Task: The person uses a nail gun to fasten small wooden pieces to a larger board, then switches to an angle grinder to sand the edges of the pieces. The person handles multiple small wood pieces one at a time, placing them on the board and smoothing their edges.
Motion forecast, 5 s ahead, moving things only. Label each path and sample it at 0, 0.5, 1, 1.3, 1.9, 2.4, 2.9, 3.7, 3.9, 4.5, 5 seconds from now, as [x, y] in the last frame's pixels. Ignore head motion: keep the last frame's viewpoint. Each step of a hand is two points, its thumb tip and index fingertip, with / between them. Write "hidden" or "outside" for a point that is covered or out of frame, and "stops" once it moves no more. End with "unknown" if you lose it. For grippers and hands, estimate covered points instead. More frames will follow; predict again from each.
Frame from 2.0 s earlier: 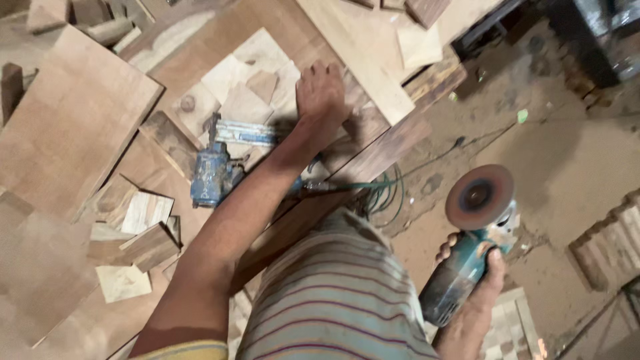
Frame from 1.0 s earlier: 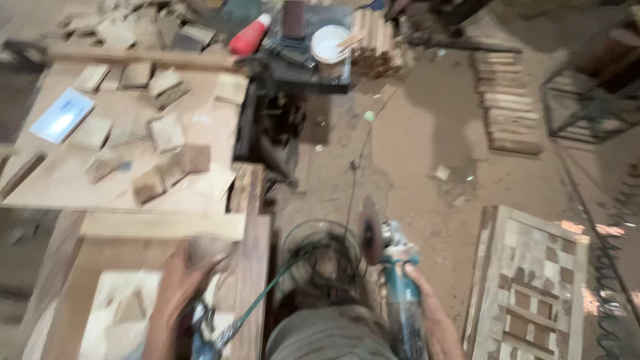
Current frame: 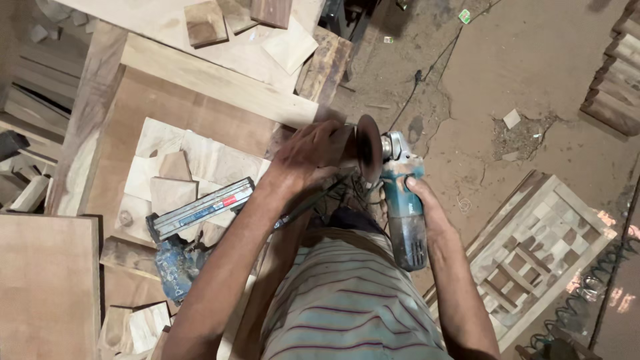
teal angle grinder: [402, 192] [402, 220] [434, 227] [445, 219] [410, 186] [414, 193] [429, 221] [445, 200] [448, 200] [450, 197] [453, 192]
dark brown square wood tile: [338, 145] [334, 150] [333, 132] [329, 124] [337, 138] [336, 137] [328, 134] [243, 97] [247, 91] [252, 92] [252, 102]
left hand: [346, 170]/[343, 127] [337, 174]/[338, 135] [324, 163]/[321, 121] [335, 153]/[342, 132] [333, 165]/[335, 129] [335, 166]/[339, 131] [338, 163]/[330, 125] [263, 122]/[237, 79] [269, 113]/[235, 83] [270, 109]/[242, 85] [262, 115]/[237, 95]
right hand: [412, 180]/[391, 182] [406, 205]/[388, 211] [441, 216]/[420, 216] [456, 204]/[430, 200] [418, 174]/[398, 176] [419, 181]/[399, 181] [437, 209]/[415, 204] [459, 191]/[433, 184] [463, 192]/[437, 185] [466, 188]/[439, 180] [472, 182]/[444, 173]

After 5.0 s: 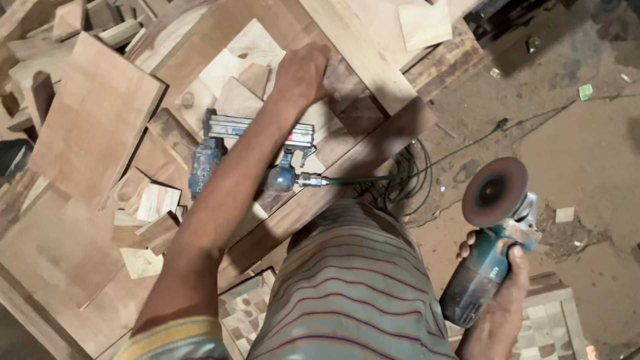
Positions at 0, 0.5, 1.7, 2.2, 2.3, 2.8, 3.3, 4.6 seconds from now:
teal angle grinder: [490, 250] [503, 249] [506, 277] [523, 259] [525, 257] [511, 254] [507, 263] [497, 257]
dark brown square wood tile: [340, 82] [339, 88] [350, 100] stops
pale square wood tile: outside outside outside outside outside [257, 39] [236, 104] [318, 61]
left hand: [334, 96]/[320, 68] [322, 75]/[326, 56] outside outside outside [282, 126]/[240, 109] [267, 100]/[255, 96] [330, 86]/[311, 31]
right hand: [517, 251]/[488, 228] [526, 256]/[502, 236] [521, 264]/[488, 237] [518, 250]/[483, 225] [520, 250]/[484, 226] [530, 257]/[493, 230] [532, 270]/[500, 245] [523, 262]/[493, 239]

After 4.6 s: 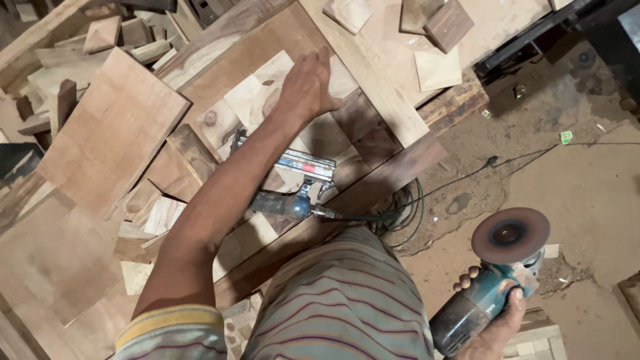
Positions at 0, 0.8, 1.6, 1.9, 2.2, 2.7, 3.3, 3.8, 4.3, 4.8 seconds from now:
teal angle grinder: [492, 285] [495, 290] [464, 247] [472, 239] [466, 243] [458, 264] [455, 258] [468, 230] [456, 264] [461, 228]
pale square wood tile: [338, 78] [372, 95] [435, 172] [435, 170] [433, 167] stops
left hand: [337, 103]/[324, 49] [374, 117]/[361, 60] [411, 188]/[435, 163] [412, 188]/[434, 163] [413, 189]/[434, 162] [413, 189]/[433, 162] [412, 189]/[433, 160] [411, 188]/[430, 161] [411, 185]/[429, 161] [403, 182]/[428, 156]
right hand: [519, 292]/[488, 267] [523, 296]/[497, 267] [483, 240]/[455, 229] [489, 232]/[462, 224] [484, 238]/[457, 230] [474, 258]/[448, 248] [473, 251]/[446, 243] [485, 220]/[456, 214] [471, 255]/[447, 246] [472, 217]/[444, 215]

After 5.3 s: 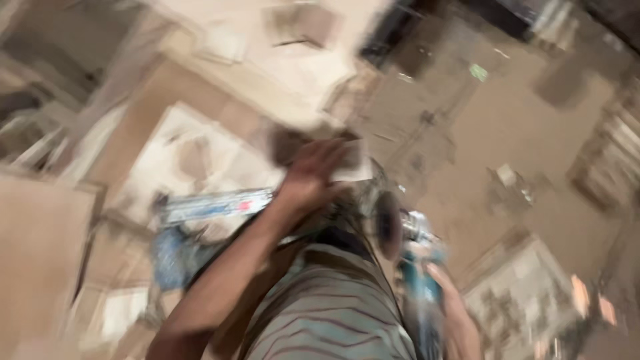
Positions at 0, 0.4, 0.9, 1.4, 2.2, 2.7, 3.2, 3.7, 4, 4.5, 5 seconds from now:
teal angle grinder: [420, 275] [456, 253] [460, 254] [459, 246] [458, 241] [448, 258] [437, 223] [441, 237] [440, 254] [443, 244] [447, 273]
pale square wood tile: [348, 160] [275, 86] [281, 92] [280, 92] [279, 83] [381, 166] [381, 166] [383, 170] [384, 172] [387, 172] [298, 110]
left hand: [349, 189]/[350, 146] [283, 106]/[252, 70] [288, 115]/[264, 81] [289, 113]/[261, 80] [281, 109]/[258, 70] [371, 180]/[384, 149] [371, 191]/[382, 152] [371, 192]/[381, 155] [373, 194]/[384, 158] [372, 196]/[384, 160] [313, 128]/[279, 95]
right hand: [429, 267]/[410, 259] [477, 252]/[453, 232] [481, 249]/[451, 234] [482, 242]/[450, 229] [482, 238]/[450, 223] [463, 249]/[437, 241] [447, 210]/[424, 209] [449, 226]/[429, 221] [448, 242]/[428, 232] [455, 233]/[433, 229] [464, 268]/[439, 254]

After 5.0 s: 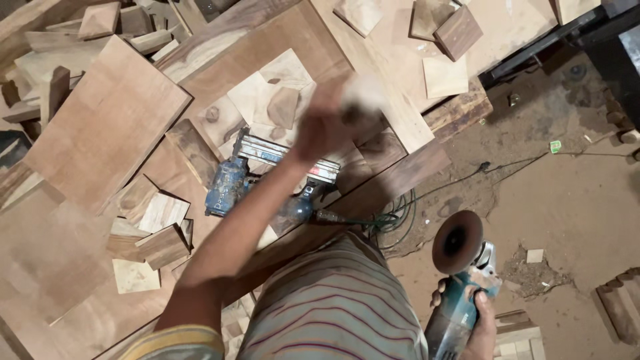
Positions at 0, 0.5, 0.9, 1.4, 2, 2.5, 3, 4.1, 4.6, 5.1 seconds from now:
teal angle grinder: [460, 295] [464, 285] [466, 286] [468, 269] [472, 266] [468, 296] [442, 274] [453, 263] [463, 241] [444, 291]
pale square wood tile: [364, 95] [344, 83] [343, 86] [337, 85] [337, 65] [405, 133] [421, 175] [422, 175] [421, 175] [412, 169]
left hand: [374, 117]/[349, 74] [344, 106]/[335, 65] [342, 110]/[333, 72] [343, 110]/[328, 55] [334, 90]/[317, 47] [378, 154]/[381, 102] [397, 198]/[420, 158] [403, 201]/[423, 162] [401, 198]/[424, 162] [399, 192]/[418, 150]
right hand: [480, 294]/[455, 275] [483, 281]/[456, 265] [486, 283]/[461, 266] [489, 268]/[467, 253] [500, 270]/[470, 251] [492, 295]/[467, 271] [460, 267]/[434, 255] [467, 255]/[444, 245] [478, 233]/[451, 225] [463, 285]/[433, 273]

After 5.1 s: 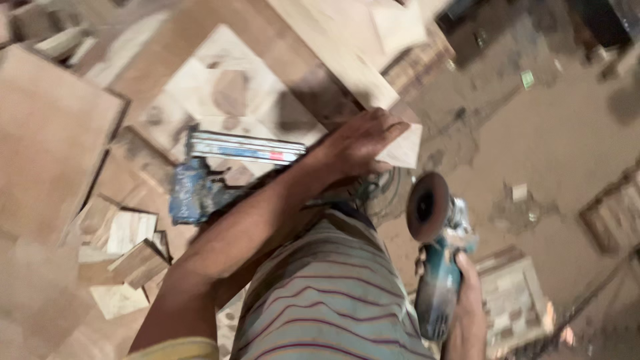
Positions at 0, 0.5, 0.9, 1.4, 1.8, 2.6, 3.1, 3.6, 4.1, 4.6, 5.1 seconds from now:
teal angle grinder: [442, 262] [452, 250] [446, 245] [455, 242] [470, 239] [453, 266] [436, 235] [438, 219] [435, 239] [439, 229] [438, 225]
pale square wood tile: [401, 145] [295, 45] [292, 45] [303, 48] [293, 60] stops
two-tone brown and cream wood tile: [230, 92] [230, 92] [230, 92] [230, 92] [230, 92] [382, 148] [394, 152] stops
left hand: [389, 169]/[404, 123] [300, 67]/[284, 18] [303, 72]/[286, 28] [305, 73]/[295, 39] [233, 55]/[216, 30] [368, 161]/[382, 129] [376, 172]/[395, 132] stops
right hand: [460, 254]/[429, 245] [475, 248]/[453, 227] [469, 238]/[440, 224] [478, 239]/[449, 225] [486, 250]/[455, 230] [476, 266]/[448, 248] [452, 227]/[427, 215] [456, 206]/[429, 200] [448, 230]/[423, 222] [454, 220]/[428, 213] [454, 215]/[428, 207]

